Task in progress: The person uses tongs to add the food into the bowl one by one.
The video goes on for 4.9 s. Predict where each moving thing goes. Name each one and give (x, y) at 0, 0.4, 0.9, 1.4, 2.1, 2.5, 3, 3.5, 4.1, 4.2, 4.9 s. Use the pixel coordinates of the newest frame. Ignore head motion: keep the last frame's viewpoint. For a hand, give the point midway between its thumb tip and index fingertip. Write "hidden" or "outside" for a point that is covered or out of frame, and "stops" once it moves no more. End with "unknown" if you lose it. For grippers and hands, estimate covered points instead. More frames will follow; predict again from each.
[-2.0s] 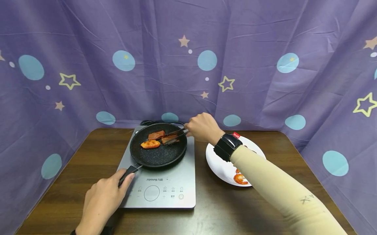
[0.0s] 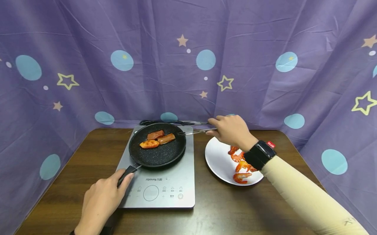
metal tongs: (199, 127) (227, 132) (248, 140) (258, 144) (253, 146) (250, 145) (249, 146) (248, 147) (247, 145) (246, 144) (229, 137)
red chicken drumette: (233, 149) (233, 149) (233, 149) (233, 149) (233, 147) (232, 146) (231, 146) (230, 145) (229, 143) (227, 142) (207, 135)
right hand: (204, 128) (229, 134) (252, 143) (261, 145) (255, 147) (253, 147) (252, 149) (252, 150) (252, 149) (251, 149) (233, 142)

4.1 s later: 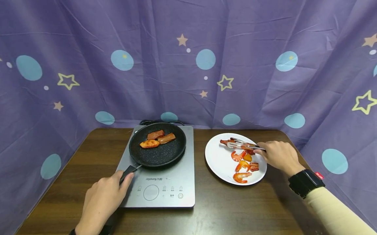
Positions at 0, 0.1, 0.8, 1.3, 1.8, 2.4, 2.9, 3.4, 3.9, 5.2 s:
metal tongs: (247, 145) (246, 144) (229, 137) (202, 137) (178, 144) (167, 146) (164, 148) (164, 149) (164, 149) (185, 141)
red chicken drumette: (229, 143) (227, 142) (207, 134) (180, 135) (158, 143) (149, 148) stops
right hand: (252, 149) (251, 148) (233, 142) (207, 141) (187, 148) (174, 150) (171, 151) (169, 151) (169, 153) (192, 147)

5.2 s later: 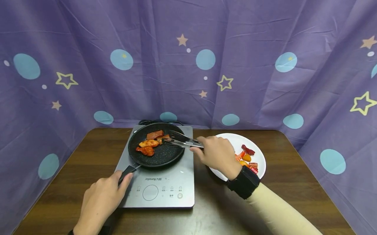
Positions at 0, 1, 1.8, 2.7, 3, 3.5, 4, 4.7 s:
metal tongs: (185, 141) (247, 147) (269, 150) (263, 152) (262, 152) (261, 151) (261, 148) (240, 141)
dark red bacon strip: (248, 150) (248, 150) (248, 150) (247, 149) (244, 148) (242, 147) (243, 141) (222, 134)
right hand: (191, 147) (250, 152) (270, 154) (265, 157) (264, 157) (263, 156) (263, 153) (246, 148)

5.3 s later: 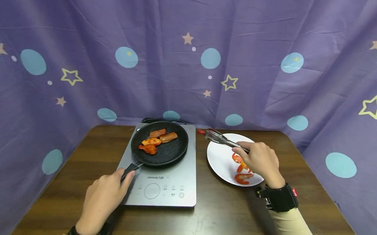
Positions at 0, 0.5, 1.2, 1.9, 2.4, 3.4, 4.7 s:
metal tongs: (225, 140) (196, 139) (169, 147) (162, 153) (168, 149) (196, 139) (260, 150)
dark red bacon strip: (204, 133) (175, 139) (151, 150) (147, 154) stops
right hand: (228, 149) (200, 143) (175, 151) (168, 156) (175, 153) (201, 146) (265, 151)

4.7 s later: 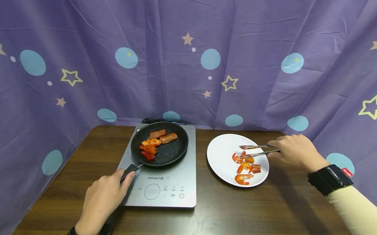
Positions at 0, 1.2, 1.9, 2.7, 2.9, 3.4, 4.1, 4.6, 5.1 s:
metal tongs: (260, 150) (254, 152) (250, 154) (236, 144) (225, 141) (199, 138) (181, 143) (178, 143) (180, 139)
pink shrimp: (238, 158) (237, 154) (232, 153) (217, 141) (206, 138) (178, 139) (166, 148) stops
right hand: (265, 151) (259, 156) (255, 157) (245, 147) (235, 145) (207, 141) (190, 142) (186, 142) (187, 138)

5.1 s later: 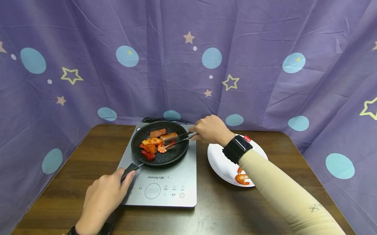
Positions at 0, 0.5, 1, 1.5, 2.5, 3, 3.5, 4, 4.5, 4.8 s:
metal tongs: (181, 138) (182, 137) (181, 138) (189, 136) (249, 145) (264, 156) (263, 161) (260, 160) (257, 159) (254, 158)
orange shrimp: (244, 167) (244, 167) (244, 167) (244, 167) (244, 167) (244, 167) (243, 166) (241, 165) (240, 163) (239, 161)
right hand: (187, 137) (190, 136) (189, 136) (196, 136) (254, 146) (268, 156) (266, 160) (264, 160) stops

